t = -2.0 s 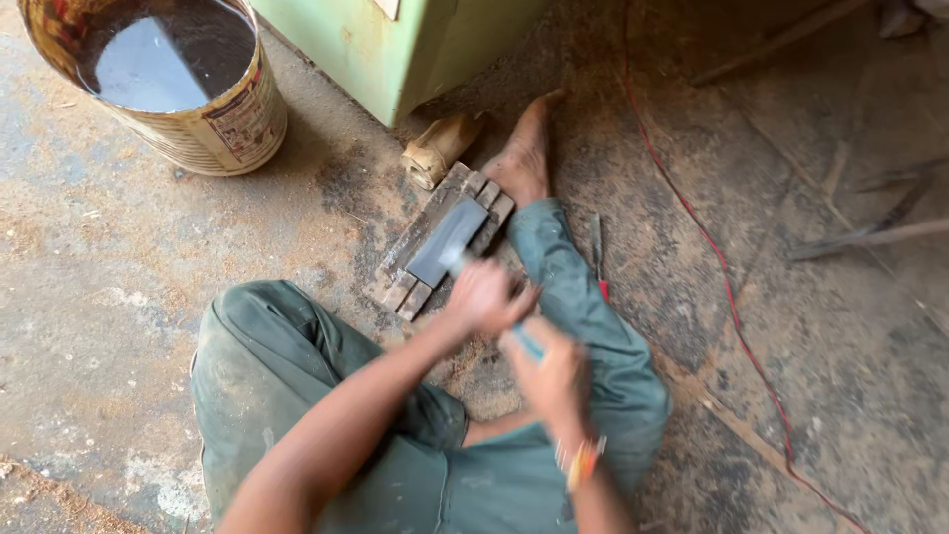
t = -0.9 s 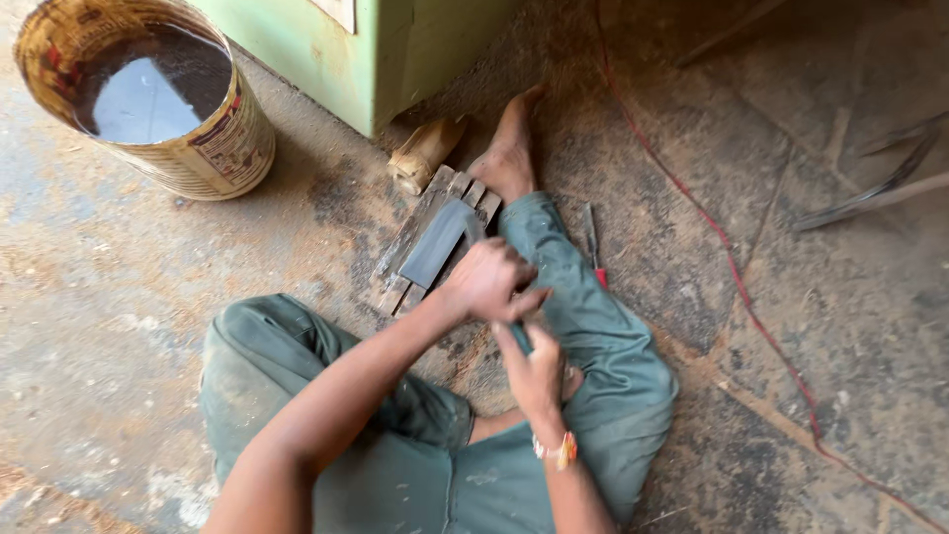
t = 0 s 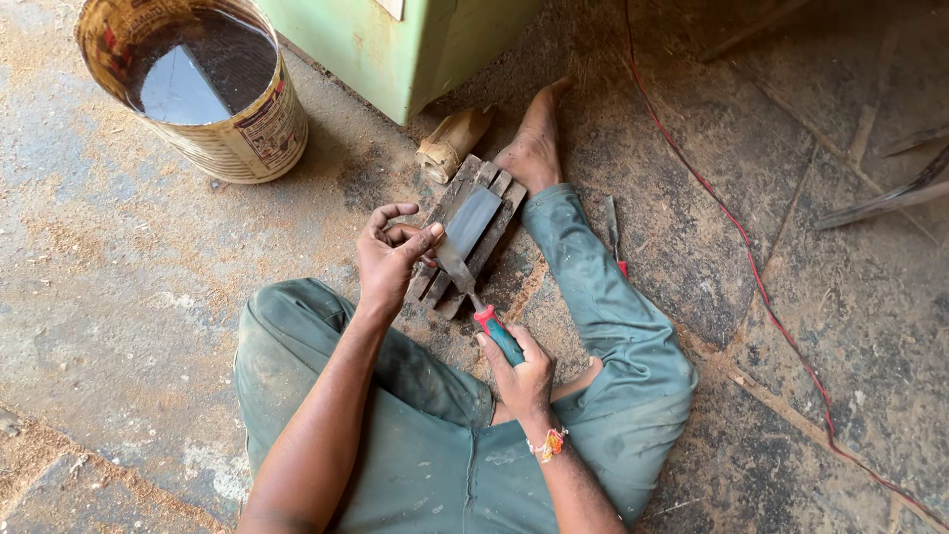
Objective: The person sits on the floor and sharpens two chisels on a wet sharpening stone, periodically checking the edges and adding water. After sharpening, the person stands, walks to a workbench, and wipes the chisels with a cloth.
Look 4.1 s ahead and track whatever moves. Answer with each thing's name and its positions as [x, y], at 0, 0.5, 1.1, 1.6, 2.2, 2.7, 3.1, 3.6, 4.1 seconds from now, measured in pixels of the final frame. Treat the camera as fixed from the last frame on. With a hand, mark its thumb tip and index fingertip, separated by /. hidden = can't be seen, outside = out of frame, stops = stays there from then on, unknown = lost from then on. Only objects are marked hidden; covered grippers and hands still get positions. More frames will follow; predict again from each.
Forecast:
chisel with teal and red handle: [476, 301] [475, 304] [493, 294] [543, 306] [530, 303] [495, 295] [490, 288] [490, 259] [488, 257]
left hand: [433, 229]/[411, 208] [436, 230]/[419, 211] [410, 208]/[408, 202] [507, 199]/[470, 154] [449, 260]/[413, 212] [453, 281]/[430, 232] [473, 301]/[472, 228] [486, 259]/[486, 207] [481, 261]/[473, 211]
right hand: [482, 337]/[498, 333] [484, 337]/[498, 337] [502, 324]/[501, 330] [513, 334]/[541, 323] [518, 320]/[518, 316] [488, 311]/[502, 298] [482, 294]/[500, 266] [489, 251]/[486, 226] [482, 246]/[474, 226]

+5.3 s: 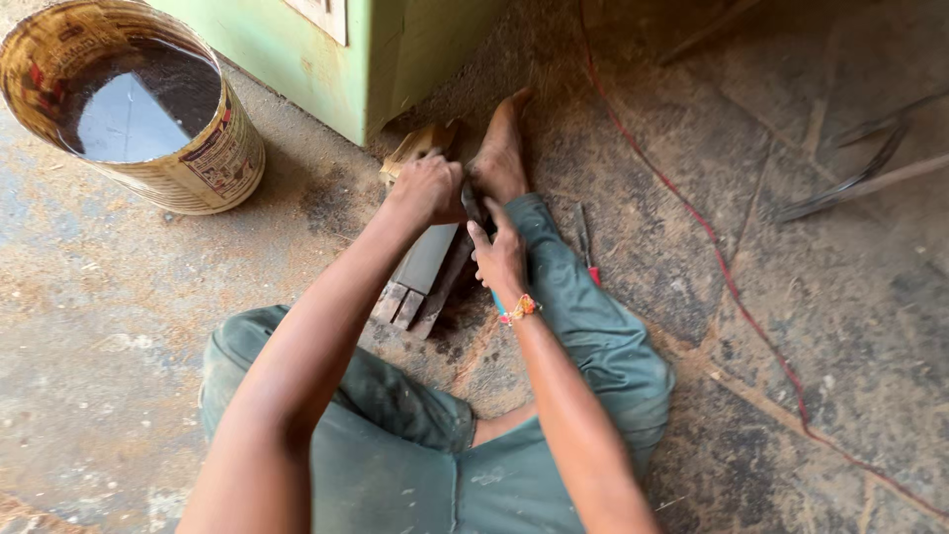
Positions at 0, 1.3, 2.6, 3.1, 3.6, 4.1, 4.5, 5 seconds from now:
chisel with teal and red handle: [483, 242] [518, 250] [494, 296] [484, 276] [450, 326] [456, 319] [475, 259] [487, 241]
left hand: [478, 211]/[453, 181] [492, 283]/[478, 220] [467, 331]/[451, 272] [468, 302]/[462, 251] [441, 338]/[425, 270] [436, 329]/[429, 261] [463, 269]/[456, 207] [471, 222]/[451, 199]
right hand: [469, 230]/[481, 210] [488, 236]/[473, 226] [467, 287]/[461, 277] [478, 252]/[472, 266] [447, 304]/[438, 278] [446, 300]/[436, 273] [475, 255]/[465, 226] [475, 217]/[492, 198]

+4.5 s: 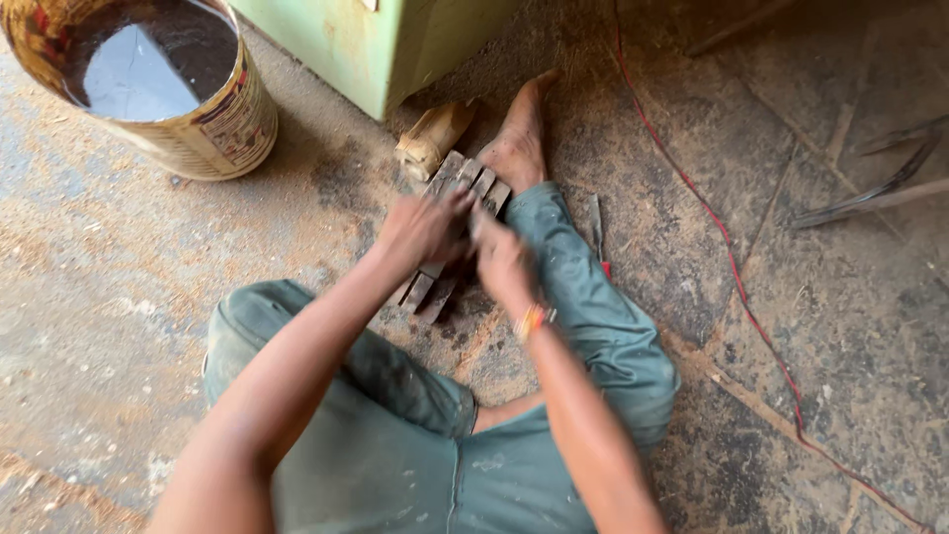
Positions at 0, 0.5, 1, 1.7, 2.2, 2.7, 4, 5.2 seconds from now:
chisel with teal and red handle: [486, 245] [500, 228] [503, 247] [520, 249] [530, 264] [530, 265] [493, 271] [465, 292]
left hand: [474, 254]/[471, 190] [485, 206]/[466, 182] [478, 296]/[477, 230] [487, 280]/[475, 211] [492, 289]/[488, 228] [499, 300]/[485, 230] [467, 279]/[459, 211] [440, 305]/[442, 237]
right hand: [486, 241]/[478, 210] [489, 202]/[508, 183] [492, 229]/[499, 227] [488, 232]/[489, 233] [504, 245]/[509, 245] [499, 249]/[501, 245] [477, 242]/[481, 238] [449, 276]/[446, 250]

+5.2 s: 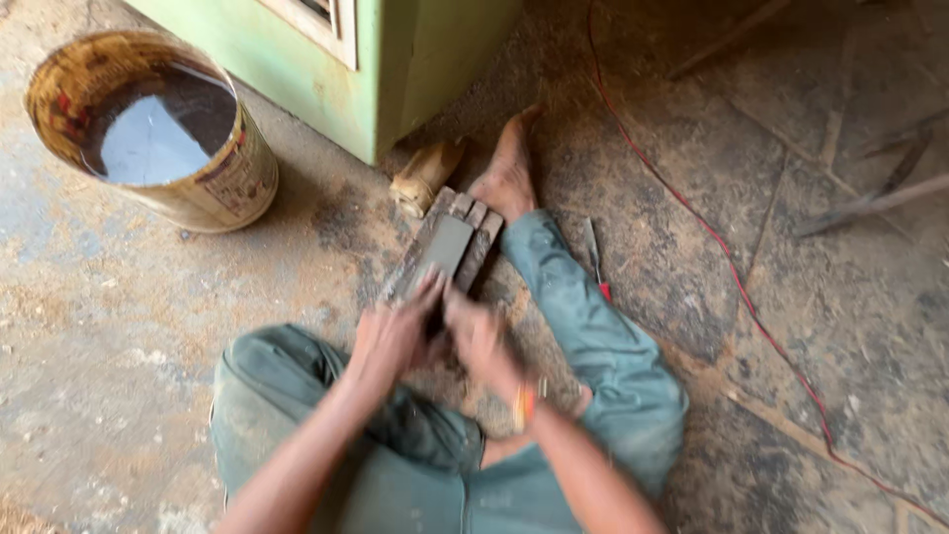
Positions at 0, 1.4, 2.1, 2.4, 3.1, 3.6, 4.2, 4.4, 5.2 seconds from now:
chisel with teal and red handle: [466, 322] [496, 332] [518, 259] [490, 331] [492, 298] [474, 312] [474, 292] [482, 272] [487, 327]
left hand: [443, 337]/[440, 269] [471, 373]/[446, 291] [492, 289]/[475, 226] [464, 365]/[442, 292] [463, 325]/[458, 261] [461, 334]/[441, 274] [457, 306]/[449, 249] [458, 307]/[459, 224] [176, 83]/[152, 89]
right hand: [449, 307]/[443, 283] [466, 322]/[467, 305] [481, 242]/[480, 233] [458, 315]/[460, 300] [482, 271]/[481, 282] [464, 307]/[458, 289] [465, 287]/[461, 264] [473, 267]/[468, 240] [471, 304]/[484, 274]

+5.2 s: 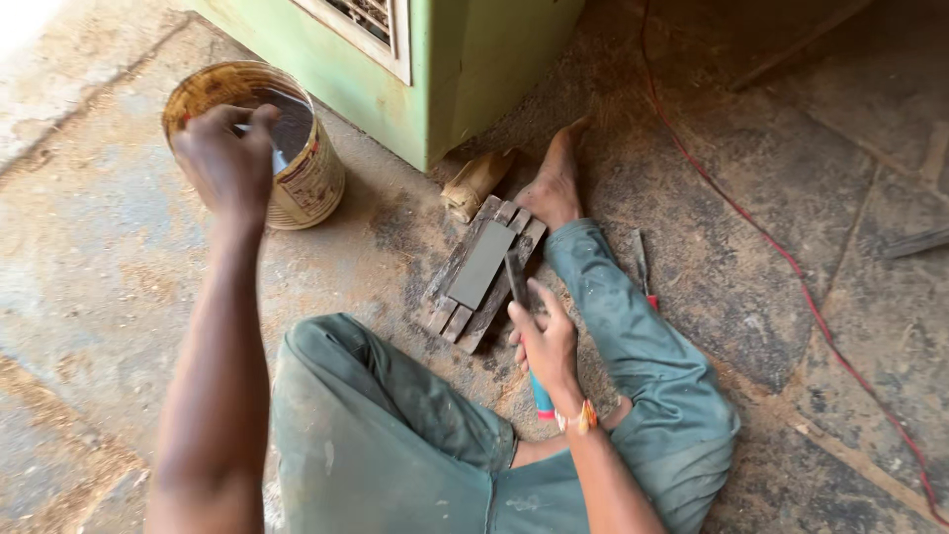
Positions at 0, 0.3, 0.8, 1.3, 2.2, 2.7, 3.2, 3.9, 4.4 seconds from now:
chisel with teal and red handle: [528, 331] [514, 350] [509, 339] [519, 357] stops
left hand: [270, 104]/[252, 110] [283, 147]/[257, 136] [411, 213]/[400, 207] [477, 300]/[472, 274] [471, 293]/[475, 272] [474, 289]/[488, 279] [473, 292]/[489, 280] stops
right hand: [513, 307]/[527, 280] [493, 331]/[508, 301] [486, 330]/[498, 303] [489, 349]/[505, 314] [491, 346]/[504, 316] [496, 348]/[510, 319] stops

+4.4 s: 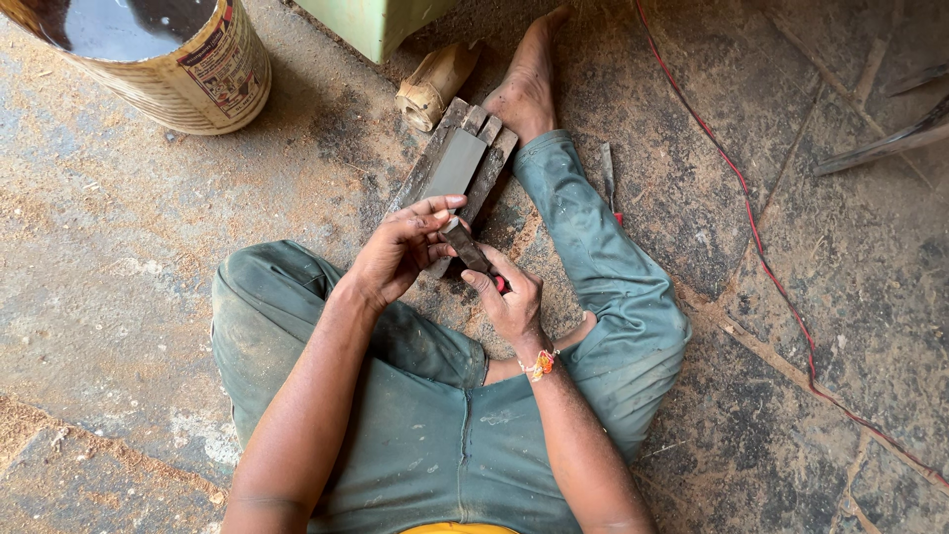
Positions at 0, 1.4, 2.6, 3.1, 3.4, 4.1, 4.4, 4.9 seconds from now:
chisel with teal and red handle: [494, 276] [497, 269] [480, 236] [490, 199] [456, 270] [482, 219] [458, 277] [455, 279]
left hand: [440, 213]/[460, 201] [443, 222]/[451, 195] [464, 257]/[454, 190] [476, 208]/[477, 153] [445, 290]/[437, 223] [463, 212]/[460, 165] [450, 288]/[444, 222] [447, 288]/[443, 216]
right hand: [465, 271]/[476, 246] [473, 262]/[486, 239] [461, 217]/[465, 195] [479, 190]/[478, 171] [447, 259]/[446, 235] [467, 200]/[464, 169] [440, 257]/[439, 227] [444, 250]/[446, 220]

